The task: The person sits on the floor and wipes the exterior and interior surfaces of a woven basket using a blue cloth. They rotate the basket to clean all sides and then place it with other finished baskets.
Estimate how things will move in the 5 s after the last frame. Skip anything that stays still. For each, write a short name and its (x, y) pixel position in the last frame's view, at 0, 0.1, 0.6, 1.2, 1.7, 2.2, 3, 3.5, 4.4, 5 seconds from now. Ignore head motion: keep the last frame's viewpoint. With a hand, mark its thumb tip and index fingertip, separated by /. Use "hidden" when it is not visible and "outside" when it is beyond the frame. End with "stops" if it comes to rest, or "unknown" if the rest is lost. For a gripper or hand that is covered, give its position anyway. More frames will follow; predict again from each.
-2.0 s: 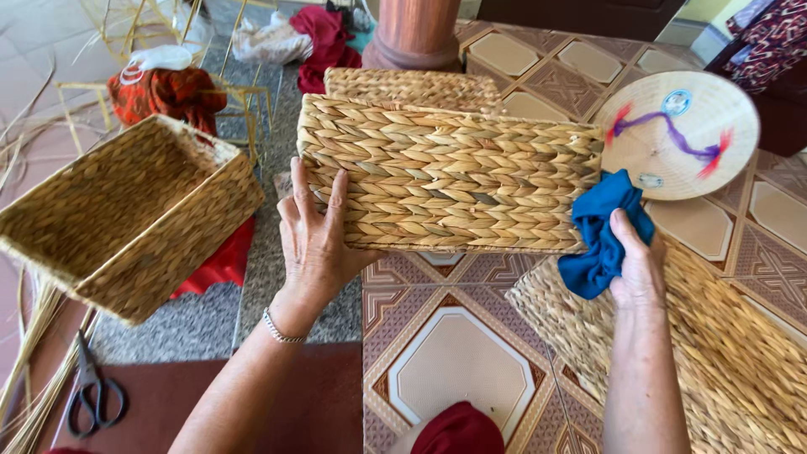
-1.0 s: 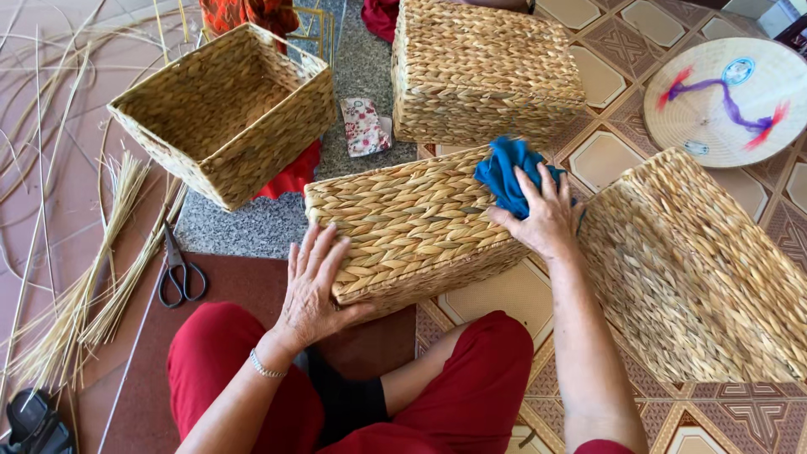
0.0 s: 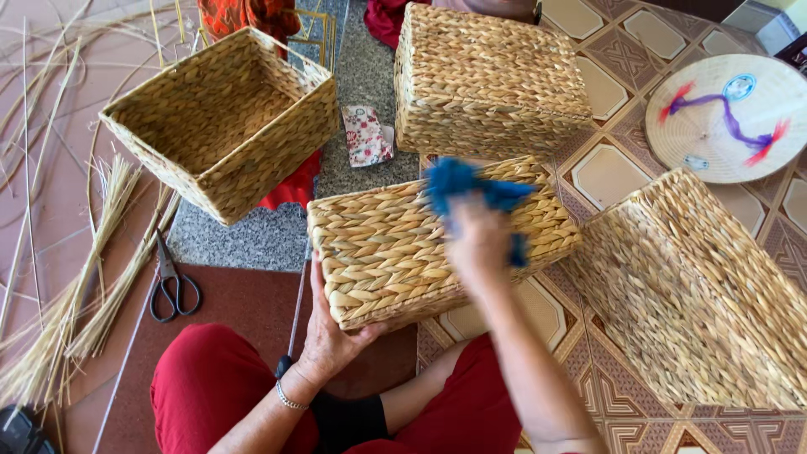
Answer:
rectangular woven basket: (435, 242) (446, 235) (434, 246) (444, 227) (437, 236) (440, 230) (447, 237) (439, 236) (435, 237) (429, 229)
blue cloth: (473, 199) (368, 224) (525, 164) (358, 260) (528, 240) (469, 240) (359, 228) (495, 173) (528, 201) (532, 216)
left hand: (384, 323)/(310, 258) (380, 326)/(311, 262) (388, 319)/(317, 255) (372, 323)/(332, 269) (385, 322)/(320, 258) (384, 312)/(326, 255) (379, 316)/(326, 258) (383, 317)/(319, 260) (372, 313)/(321, 259) (362, 310)/(314, 257)
right hand: (450, 217)/(451, 200) (366, 261)/(352, 242) (517, 185)/(529, 167) (388, 302)/(366, 280) (486, 261)/(498, 247) (480, 286)/(476, 254) (392, 240)/(365, 231) (476, 195)/(480, 181) (502, 231)/(505, 214) (530, 246)/(545, 235)

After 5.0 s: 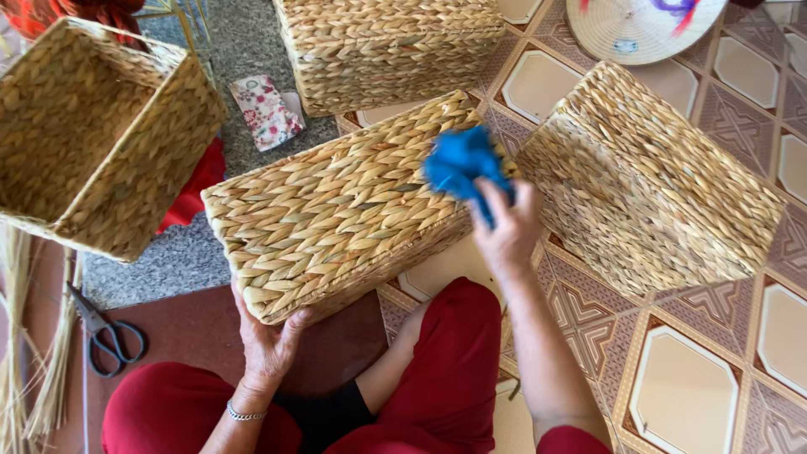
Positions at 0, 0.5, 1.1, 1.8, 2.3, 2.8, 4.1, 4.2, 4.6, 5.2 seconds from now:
rectangular woven basket: (359, 208) (359, 197) (368, 208) (366, 226) (375, 218) (370, 230) (363, 212) (360, 218) (358, 221) (348, 216)
blue cloth: (464, 166) (342, 249) (530, 177) (487, 153) (255, 269) (411, 143) (352, 264) (426, 215) (414, 228) (467, 177)
left hand: (306, 315)/(238, 274) (306, 305)/(236, 270) (309, 324)/(241, 269) (291, 283)/(237, 268) (307, 305)/(282, 287) (291, 298)/(260, 283) (263, 304)/(264, 283) (281, 302)/(264, 278) (266, 308)/(261, 281) (267, 304)/(252, 282)
right hand: (469, 198)/(482, 184) (337, 311)/(319, 276) (524, 191)/(544, 177) (469, 158)/(483, 139) (265, 310)/(253, 278) (399, 175)/(405, 151) (377, 296)/(364, 279) (423, 242)/(433, 230) (406, 269)/(405, 248) (464, 197)/(475, 186)

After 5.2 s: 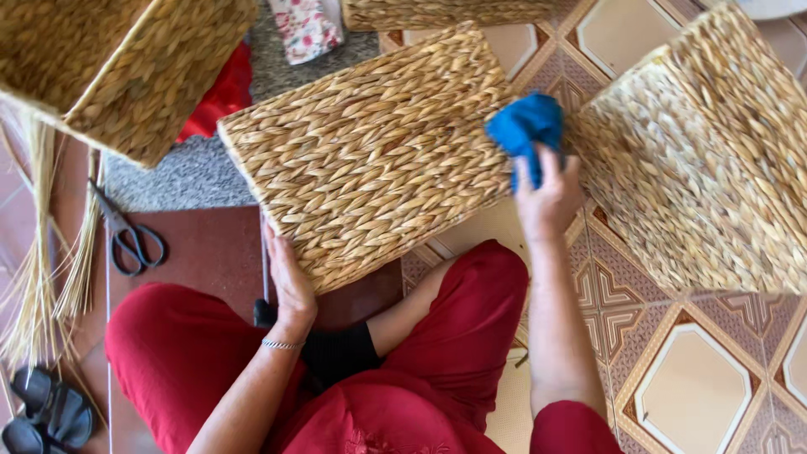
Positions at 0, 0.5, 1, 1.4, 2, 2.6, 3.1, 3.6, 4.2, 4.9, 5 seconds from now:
rectangular woven basket: (381, 154) (402, 147) (386, 167) (398, 168) (392, 174) (390, 190) stops
blue cloth: (527, 132) (270, 226) (501, 79) (262, 162) (481, 90) (421, 151) (426, 170) (412, 185) (447, 110) (353, 173) (354, 177)
left hand: (278, 236)/(266, 208) (303, 248)/(311, 222) (305, 245)/(278, 215) (307, 247)/(288, 218) (306, 248)/(277, 218) (304, 243)/(263, 216) (381, 203)/(351, 154) (343, 182)/(340, 162) (265, 65)/(282, 59) (246, 140)/(217, 142) (245, 147)/(224, 148)
right hand: (518, 156)/(533, 146) (272, 272)/(252, 250) (492, 82)/(514, 63) (260, 195)/(223, 174) (448, 100)/(466, 107) (502, 110)/(483, 97) (513, 127)/(526, 93) (457, 151)/(448, 132) outside (444, 179)/(480, 170) (437, 179)/(468, 169)

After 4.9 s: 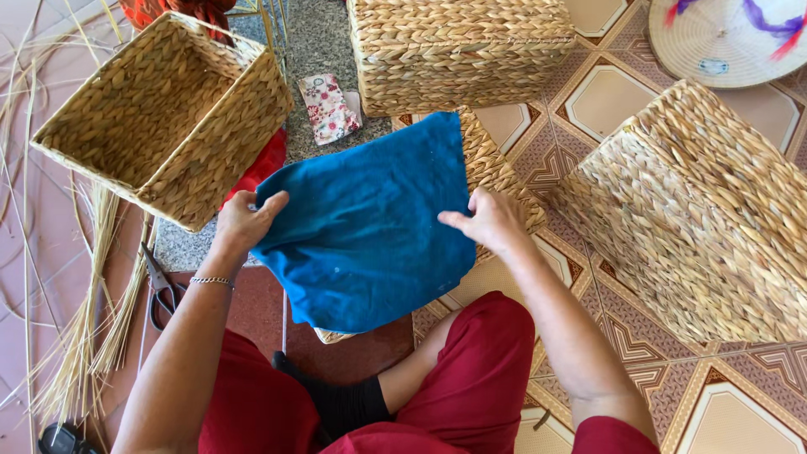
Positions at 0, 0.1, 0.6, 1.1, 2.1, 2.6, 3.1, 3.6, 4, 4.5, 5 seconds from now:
blue cloth: (368, 221) (369, 224) (370, 227) (370, 194) (366, 195) (405, 108) (398, 209) (398, 239) (397, 233) (404, 231) (362, 243)
left hand: (281, 198)/(257, 202) (280, 204)/(262, 207) (269, 174)/(253, 153) (258, 125)/(267, 117) (357, 173)/(368, 80) (264, 66)/(258, 51) (302, 312)/(297, 288) (305, 222)/(299, 207) (291, 262)/(295, 264) (309, 269)/(305, 261) (292, 252)/(312, 256)
right hand: (446, 220)/(476, 212) (440, 221)/(466, 211) (461, 174)/(454, 165) (486, 132)/(484, 101) (468, 133)/(466, 119) outside (601, 207)/(589, 191) (505, 177)/(510, 156) (494, 222)/(522, 214) (519, 204)/(527, 204) (390, 214)/(396, 177)

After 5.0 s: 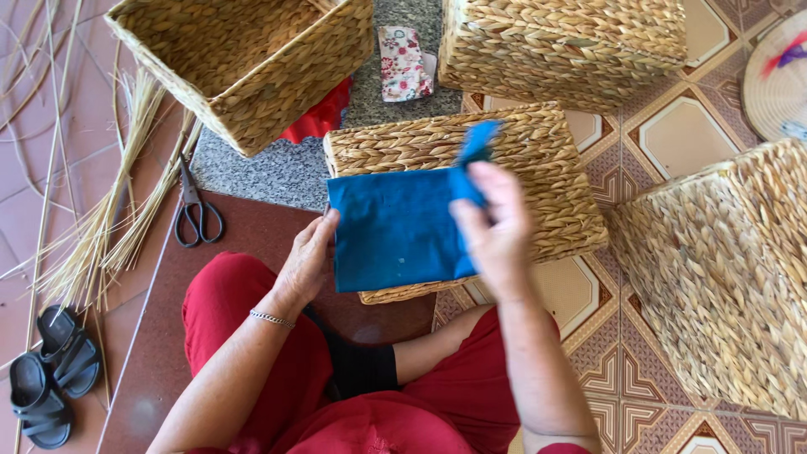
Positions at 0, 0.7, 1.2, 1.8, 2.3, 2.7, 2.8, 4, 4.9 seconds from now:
blue cloth: (410, 224) (394, 221) (409, 220) (370, 206) (503, 202) (456, 234) (381, 271) (582, 231) (549, 220)
left hand: (331, 213)/(347, 221) (343, 236)/(332, 237) (367, 268)/(354, 254) (355, 280)/(358, 255) (344, 281)/(341, 257) (343, 268)/(347, 242) (333, 262)/(345, 245) (383, 314)/(342, 237) (379, 316)/(337, 244)
right hand: (455, 205)/(474, 168) (448, 234)/(465, 235) (454, 213)/(467, 205) (341, 254)/(369, 207) (517, 236)/(518, 216) (455, 270)/(457, 253) (396, 308)/(394, 290) (571, 254)/(593, 235) (536, 256)/(546, 237)

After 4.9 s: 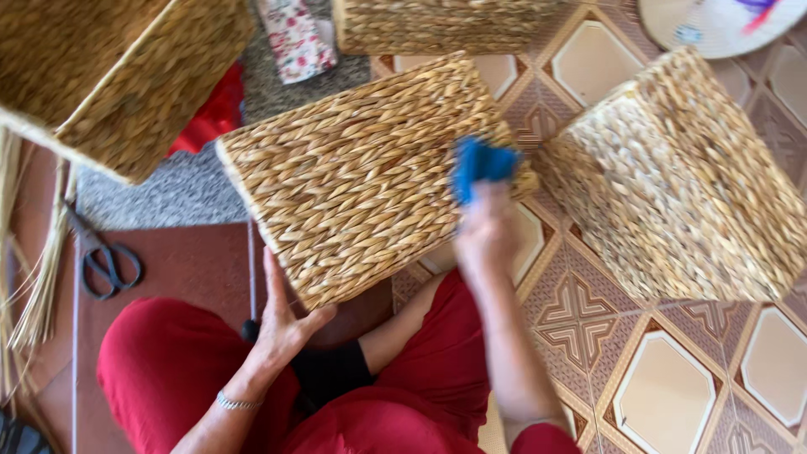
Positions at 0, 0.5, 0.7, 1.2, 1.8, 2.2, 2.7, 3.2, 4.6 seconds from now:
rectangular woven basket: (376, 179) (402, 178) (371, 182) (385, 174) (382, 179) (392, 185) (389, 182) (379, 159) (390, 178)
blue cloth: (482, 169) (406, 160) (487, 100) (234, 188) (439, 70) (318, 203) (511, 114) (538, 172) (527, 81)
left hand: (330, 310)/(264, 246) (325, 293)/(289, 240) (324, 280)/(269, 234) (339, 283)/(275, 228) (335, 282)/(270, 228) (307, 293)/(286, 247) (260, 157)/(223, 135) (303, 267)/(213, 210) (317, 289)/(249, 251)
right hand: (477, 209)/(482, 187) (433, 177)/(424, 173) (468, 126)/(500, 105) (255, 235)/(233, 209) (417, 106)/(432, 82) (355, 209)/(335, 209) (505, 121)/(519, 97) (531, 166)/(547, 145) (509, 90)/(542, 71)

